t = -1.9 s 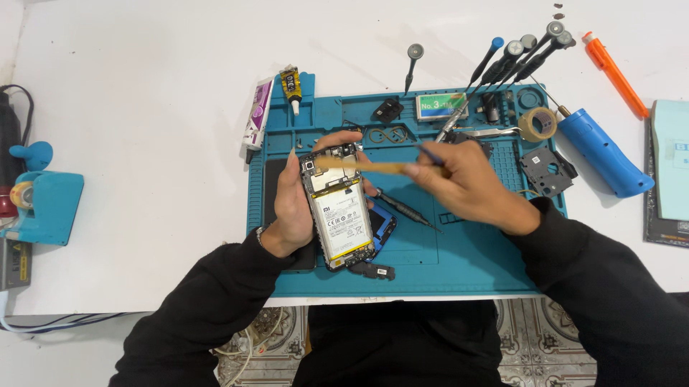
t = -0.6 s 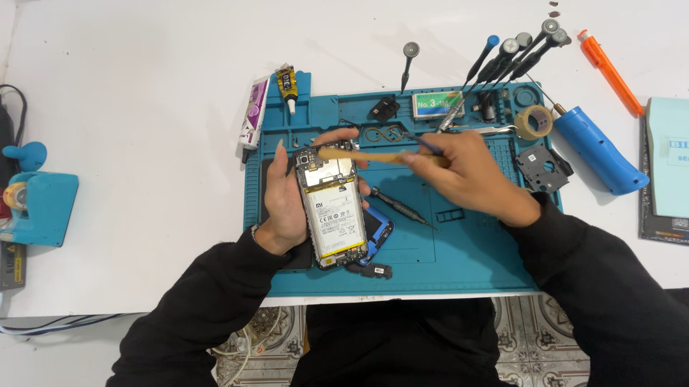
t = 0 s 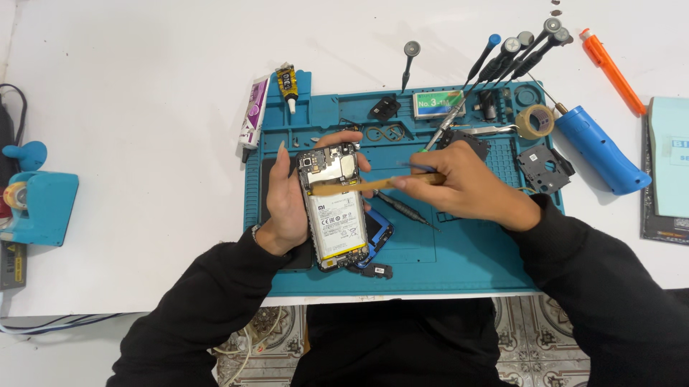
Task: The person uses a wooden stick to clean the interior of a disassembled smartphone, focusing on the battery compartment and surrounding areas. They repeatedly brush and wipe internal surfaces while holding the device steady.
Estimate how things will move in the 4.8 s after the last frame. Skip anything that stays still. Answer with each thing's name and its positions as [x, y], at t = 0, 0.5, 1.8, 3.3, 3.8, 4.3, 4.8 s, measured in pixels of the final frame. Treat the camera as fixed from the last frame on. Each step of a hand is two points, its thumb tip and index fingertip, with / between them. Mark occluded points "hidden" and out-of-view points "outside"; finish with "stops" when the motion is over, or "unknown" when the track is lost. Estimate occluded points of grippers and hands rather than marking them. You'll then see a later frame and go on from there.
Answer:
wooden brush: [377, 185] [403, 166] [410, 165] [395, 175] [416, 210] [412, 209] [417, 141]
thin blue pry tool: [423, 169] [452, 144] [448, 138] [432, 147] [445, 168] [431, 177] [442, 129]
left hand: [279, 146]/[358, 135] [282, 145]/[361, 136] [293, 146]/[362, 136] [306, 155]/[360, 140] [309, 152]/[348, 122] [311, 144]/[347, 124] [328, 181]/[349, 131]
right hand: [399, 185]/[433, 195] [419, 166]/[454, 174] [422, 165]/[437, 163] [409, 175]/[422, 179] [425, 208]/[451, 196] [417, 214]/[429, 190] [433, 136]/[447, 131]

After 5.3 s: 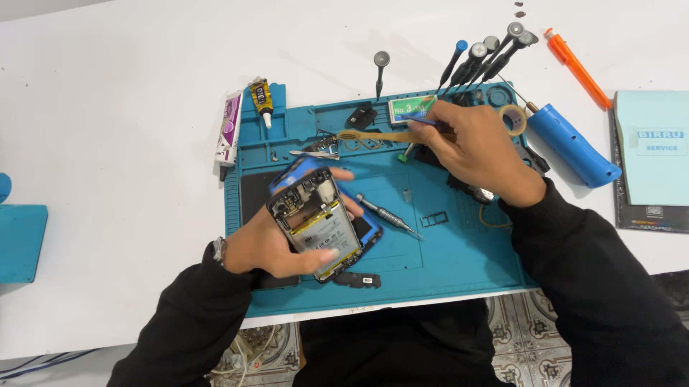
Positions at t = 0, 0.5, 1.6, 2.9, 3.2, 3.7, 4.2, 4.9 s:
opened smartphone with exposed battery: [314, 224] [293, 181] [307, 189] [307, 205] [317, 211] [325, 215] [324, 225] [329, 227]
wooden brush: [396, 137] [403, 138] [360, 219] [374, 222] [369, 205] [382, 164] [371, 187] [364, 194]
thin blue pry tool: [423, 120] [432, 114] [402, 223] [425, 196] [403, 184] [420, 150] [411, 169] [399, 178]
left hand: [325, 256]/[346, 181] [310, 185]/[317, 151] [331, 186]/[329, 157] [326, 208]/[329, 175] [330, 216]/[334, 157] [333, 224]/[327, 137] [319, 218]/[343, 146] [282, 194]/[352, 159]
right hand: [415, 128]/[423, 132] [427, 119]/[434, 112] [399, 213]/[386, 199] [394, 216]/[407, 213] [386, 196]/[406, 195] [395, 166]/[413, 170] [391, 178]/[406, 183] [381, 189]/[404, 196]

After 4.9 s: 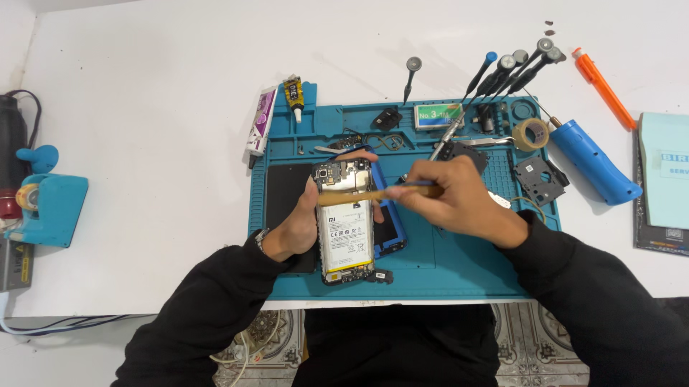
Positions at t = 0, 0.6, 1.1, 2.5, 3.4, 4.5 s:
opened smartphone with exposed battery: [346, 223] [342, 233] [340, 222] [329, 208] stops
wooden brush: [381, 195] [384, 177] [384, 162] [354, 186] [364, 163] [376, 165]
thin blue pry tool: [417, 183] [417, 169] [418, 158] [388, 171] [404, 157] [411, 152]
left hand: [306, 185]/[373, 159] [299, 187]/[375, 175] [300, 169]/[366, 153] [306, 166]/[342, 141] [302, 164]/[342, 145] [311, 164]/[353, 161]
right hand: [398, 192]/[420, 200] [406, 176]/[427, 186] [395, 170]/[415, 183] [377, 181]/[384, 191] [384, 167]/[388, 178] [392, 161]/[410, 180]

